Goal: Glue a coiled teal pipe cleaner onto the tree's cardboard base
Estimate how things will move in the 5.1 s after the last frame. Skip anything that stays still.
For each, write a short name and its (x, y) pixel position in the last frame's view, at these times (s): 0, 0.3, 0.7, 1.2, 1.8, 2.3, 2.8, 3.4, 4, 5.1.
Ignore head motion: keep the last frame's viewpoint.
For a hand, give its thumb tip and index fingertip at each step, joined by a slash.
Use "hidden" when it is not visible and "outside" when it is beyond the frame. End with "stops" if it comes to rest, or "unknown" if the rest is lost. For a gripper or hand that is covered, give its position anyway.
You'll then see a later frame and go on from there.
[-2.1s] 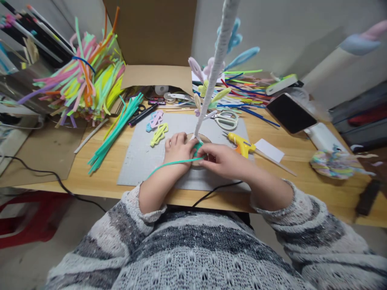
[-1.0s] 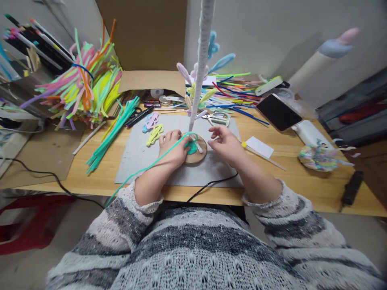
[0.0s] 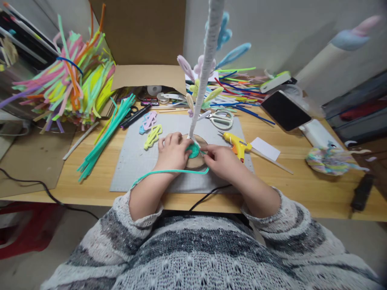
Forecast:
left hand: (189, 151)/(193, 143) (189, 151)/(192, 143) (189, 151)/(192, 143) (189, 150)/(191, 140) (174, 131)/(171, 135) (162, 227)/(175, 209) (177, 158)/(189, 144) (183, 162)/(196, 146) (180, 151)/(190, 140) (185, 155)/(190, 160)
right hand: (206, 157)/(198, 151) (207, 158)/(198, 144) (206, 158)/(196, 146) (203, 159)/(198, 147) (203, 158)/(198, 147) (201, 157)/(197, 147) (202, 151)/(196, 148) (202, 152)/(197, 148) (202, 151)/(196, 149) (205, 149)/(195, 148)

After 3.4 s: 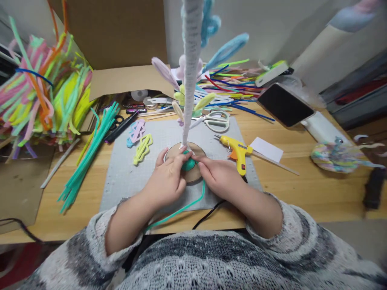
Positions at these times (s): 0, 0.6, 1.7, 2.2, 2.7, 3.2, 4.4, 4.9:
left hand: (179, 177)/(192, 157) (174, 165)/(184, 152) (178, 175)/(186, 177) (206, 198)/(204, 179) (184, 185)/(188, 175) (190, 190)/(182, 186) (201, 181)/(205, 176) (197, 179)/(201, 178)
right hand: (199, 164)/(192, 158) (199, 163)/(192, 159) (202, 160)/(190, 159) (202, 169)/(188, 168) (204, 162)/(192, 162) (201, 164)/(193, 175) (203, 160)/(190, 159) (204, 163)/(193, 159)

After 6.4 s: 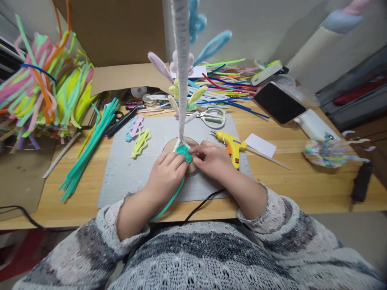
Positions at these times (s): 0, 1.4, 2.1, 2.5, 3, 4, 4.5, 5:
left hand: (186, 165)/(186, 168) (139, 209)/(143, 212) (168, 176)/(167, 176) (187, 167)/(189, 166) stops
right hand: (194, 155)/(187, 151) (194, 157)/(188, 154) (193, 157)/(188, 153) (193, 156)/(188, 154) (195, 159)/(187, 154) (203, 156)/(200, 155) (206, 154)/(204, 159) (207, 142)/(205, 139)

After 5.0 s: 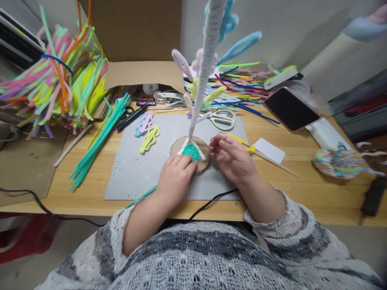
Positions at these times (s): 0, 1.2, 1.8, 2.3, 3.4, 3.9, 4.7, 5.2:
left hand: (195, 167)/(197, 165) (190, 165)/(195, 158) (191, 166)/(195, 161) (191, 163)/(193, 157) (187, 166)/(191, 161) (190, 166)/(191, 162) stops
right hand: (219, 142)/(216, 139) (195, 153)/(189, 144) (202, 148)/(199, 130) (192, 157)/(189, 140) (187, 164)/(188, 143) (203, 146)/(196, 132) (207, 148)/(202, 145) (209, 147)/(206, 157)

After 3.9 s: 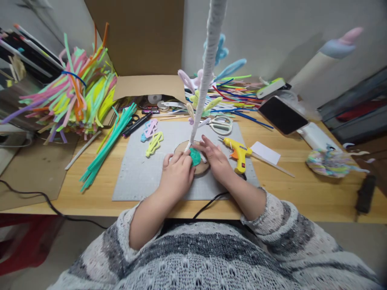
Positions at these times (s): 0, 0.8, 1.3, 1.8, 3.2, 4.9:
right hand: (204, 148)/(198, 136) (208, 150)/(204, 148) (210, 149)/(207, 159) (201, 176)/(201, 160) (201, 160)/(196, 161) (199, 163)/(197, 165)

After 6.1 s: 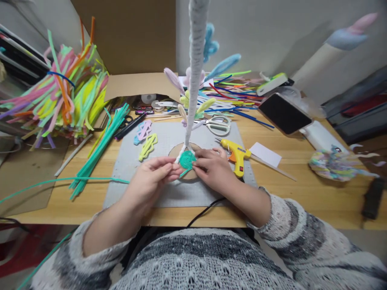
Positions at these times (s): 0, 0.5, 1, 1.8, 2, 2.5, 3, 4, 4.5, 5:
left hand: (179, 164)/(176, 160) (181, 156)/(182, 149) (183, 163)/(189, 148) (183, 162)/(185, 162) (180, 161)/(182, 164) (177, 158)/(178, 161) (191, 175)/(194, 175) (194, 176)/(194, 179) (193, 173)/(193, 175) (190, 174)/(198, 170)
right hand: (194, 166)/(192, 170) (195, 165)/(192, 168) (201, 159)/(197, 160) (202, 159)/(202, 161) (202, 157)/(203, 160) (204, 156)/(203, 158) (192, 173)/(193, 173) (191, 176)/(194, 177) (193, 171)/(195, 173) (196, 168)/(195, 169)

